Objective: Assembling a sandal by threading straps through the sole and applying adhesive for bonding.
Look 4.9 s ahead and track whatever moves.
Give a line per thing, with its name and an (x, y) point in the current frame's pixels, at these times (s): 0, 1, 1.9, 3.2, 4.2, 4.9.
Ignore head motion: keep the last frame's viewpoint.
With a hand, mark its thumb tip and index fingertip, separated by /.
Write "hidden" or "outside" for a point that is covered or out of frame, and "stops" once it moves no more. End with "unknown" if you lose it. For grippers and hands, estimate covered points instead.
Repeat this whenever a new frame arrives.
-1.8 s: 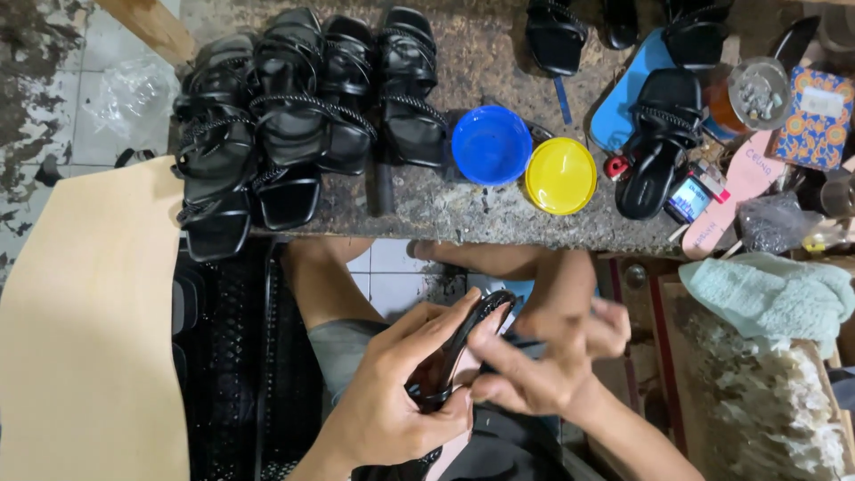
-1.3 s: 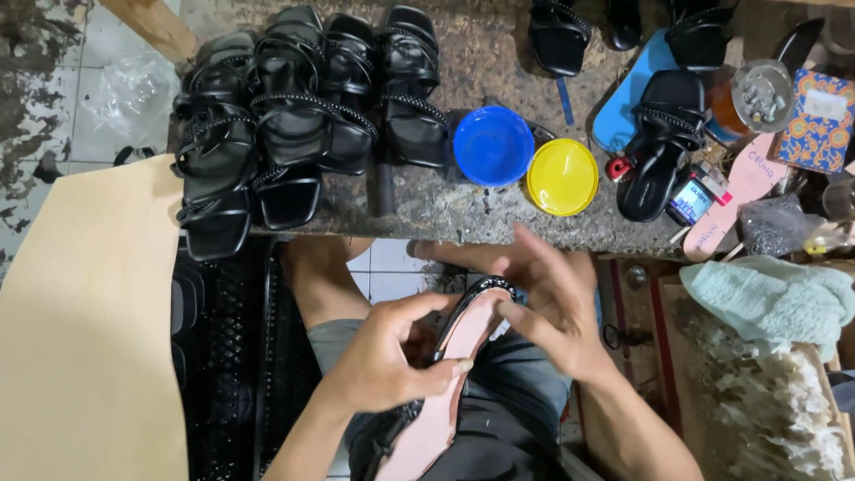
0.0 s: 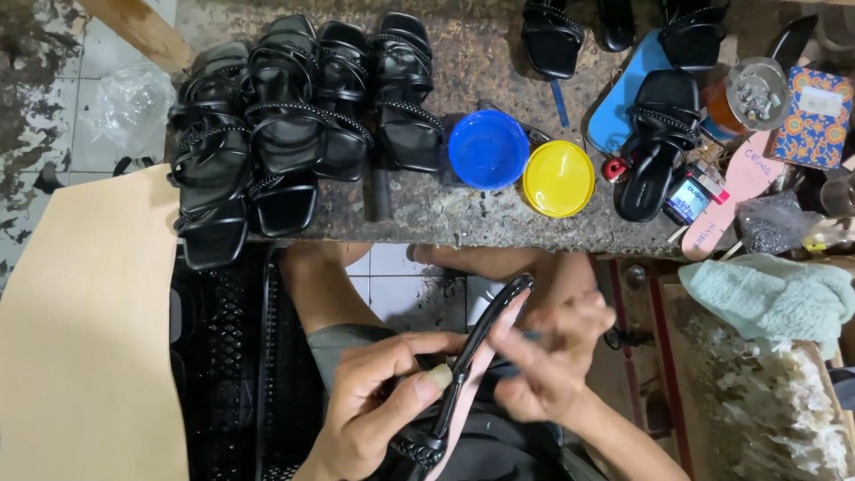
black strappy sandal with pink underside: (454, 390) (464, 401) (451, 389) (449, 383) (438, 392) (405, 327)
left hand: (437, 378)/(426, 402) (452, 391)/(428, 425) (437, 379)/(412, 410) (428, 364)/(437, 376) (430, 346)/(458, 327) (369, 323)/(379, 341)
right hand: (506, 392)/(491, 329) (503, 400)/(503, 334) (500, 431)/(494, 362) (479, 425)/(460, 363) (523, 315)/(566, 226) (483, 205)/(493, 160)

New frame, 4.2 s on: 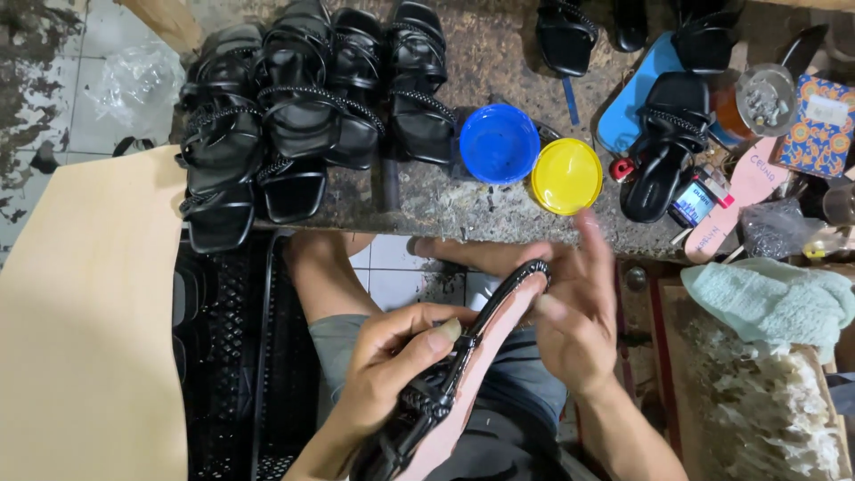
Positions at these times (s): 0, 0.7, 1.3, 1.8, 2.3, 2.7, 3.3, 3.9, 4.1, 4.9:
black strappy sandal with pink underside: (452, 381) (417, 316) (432, 306) (477, 336) (489, 347) (496, 353) (491, 350) (492, 352) (491, 353) (482, 339)
left hand: (447, 334)/(473, 316) (381, 311)/(390, 330) (408, 300)/(408, 332) (441, 347)/(439, 373) (452, 363)/(476, 330) (464, 369)/(465, 381) (459, 363)/(467, 371) (460, 358)/(460, 386) (459, 356)/(442, 391) (451, 340)/(458, 369)
right hand: (537, 307)/(584, 220) (498, 198)/(510, 153) (537, 234)/(509, 216) (493, 426)/(481, 355) (514, 423)/(486, 364) (518, 409)/(504, 347) (518, 439)/(505, 375) (505, 453)/(492, 392) (498, 433)/(489, 383) (486, 453)/(481, 383)

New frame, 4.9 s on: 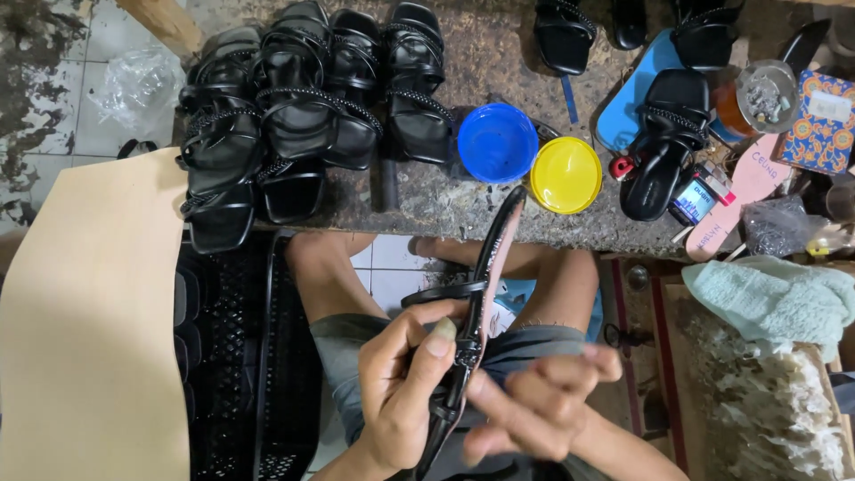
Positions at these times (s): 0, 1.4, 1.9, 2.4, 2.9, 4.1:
black strappy sandal with pink underside: (473, 334) (475, 324) (436, 301) (440, 287) (478, 308) (449, 302)
left hand: (442, 336)/(450, 365) (447, 322)/(467, 332) (401, 331)/(405, 305) (417, 339)/(421, 310) (458, 375)/(458, 338) (411, 327)/(425, 300)
right hand: (479, 448)/(475, 378) (480, 455)/(464, 393) (487, 177)/(497, 153) (529, 255)/(502, 236) (497, 452)/(477, 394) (507, 277)/(512, 239)

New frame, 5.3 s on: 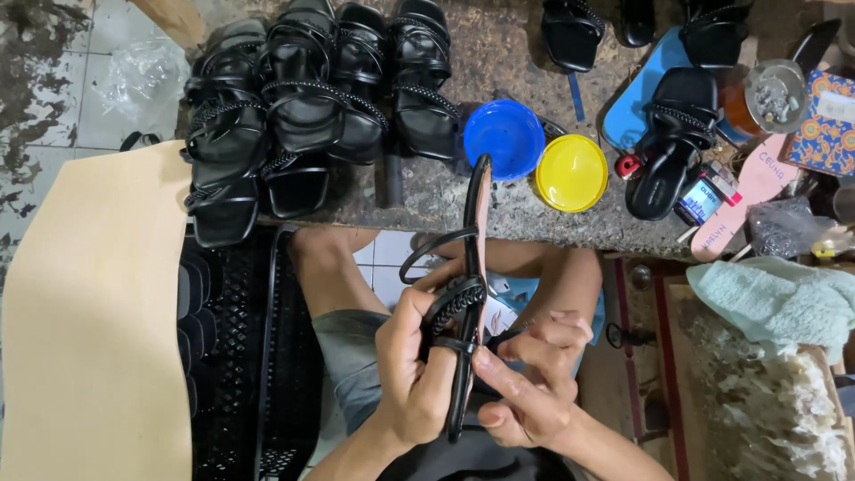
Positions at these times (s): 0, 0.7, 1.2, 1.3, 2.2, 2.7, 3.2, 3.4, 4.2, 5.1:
black strappy sandal with pink underside: (468, 301) (474, 307) (475, 306) (465, 300) (453, 283) (469, 302) (472, 308) (473, 310) (396, 295) (437, 296)
left hand: (455, 325)/(458, 321) (461, 327)/(469, 322) (464, 316)/(467, 314) (462, 301)/(468, 289) (436, 279)/(440, 279) (462, 293)/(460, 296) (463, 292)/(467, 294) (459, 289)/(465, 294) (397, 261)/(404, 264) (425, 278)/(437, 263)
right hand: (493, 417)/(471, 354) (491, 451)/(471, 384) (485, 453)/(464, 391) (467, 442)/(463, 404) (510, 348)/(476, 312) (471, 437)/(449, 373) (481, 431)/(446, 376) (487, 430)/(448, 375) (481, 171)/(502, 153) (431, 413)/(417, 325)

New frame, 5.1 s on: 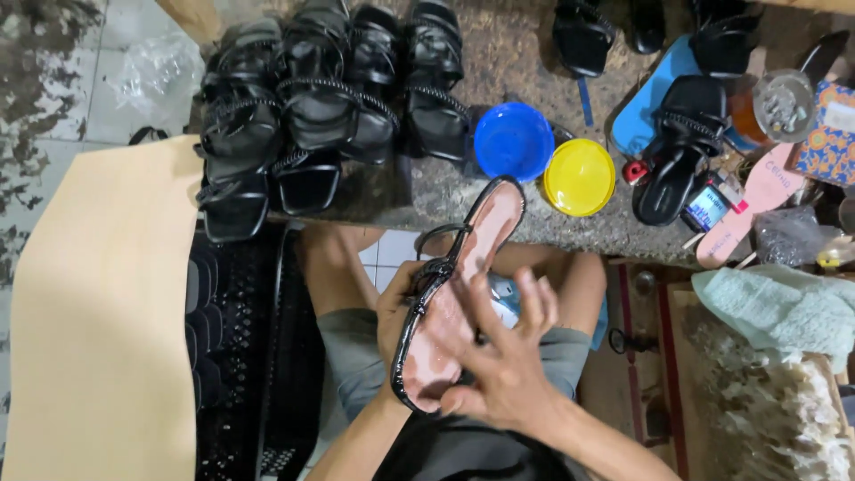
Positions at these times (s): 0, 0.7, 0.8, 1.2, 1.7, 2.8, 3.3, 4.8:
black strappy sandal with pink underside: (452, 297) (442, 329) (437, 331) (432, 305) (410, 297) (450, 289) (432, 285) (412, 330)
left hand: (440, 279)/(452, 264) (410, 337)/(421, 312) (412, 320)/(425, 298) (412, 281)/(445, 275) (379, 280)/(423, 263) (421, 291)/(419, 306) (411, 263)/(414, 288) (392, 215)/(514, 283)
right hand: (443, 412)/(431, 324) (483, 352)/(493, 261) (451, 393)/(460, 298) (427, 402)/(414, 334) (508, 177)/(522, 156) (429, 425)/(419, 328) (434, 387)/(437, 293) (516, 299)/(504, 222)

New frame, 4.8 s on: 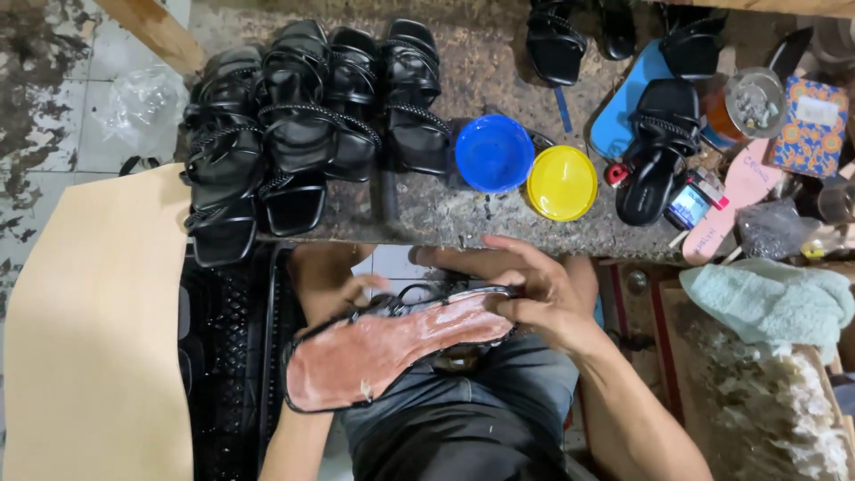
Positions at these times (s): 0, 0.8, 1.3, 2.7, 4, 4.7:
black strappy sandal with pink underside: (394, 345) (416, 227) (404, 167) outside outside outside
black strappy sandal with pink underside: (415, 118) (415, 118) (415, 118) (415, 118) (415, 118) (397, 198)
left hand: (364, 234)/(490, 293) (418, 333)/(412, 282) (403, 282)/(385, 233) outside (466, 310)/(466, 307) (419, 234)/(420, 229)
right hand: (494, 309)/(479, 233) (427, 386)/(430, 299) (494, 283)/(488, 249) (388, 263)/(389, 236) (502, 305)/(514, 269) (510, 325)/(533, 282)

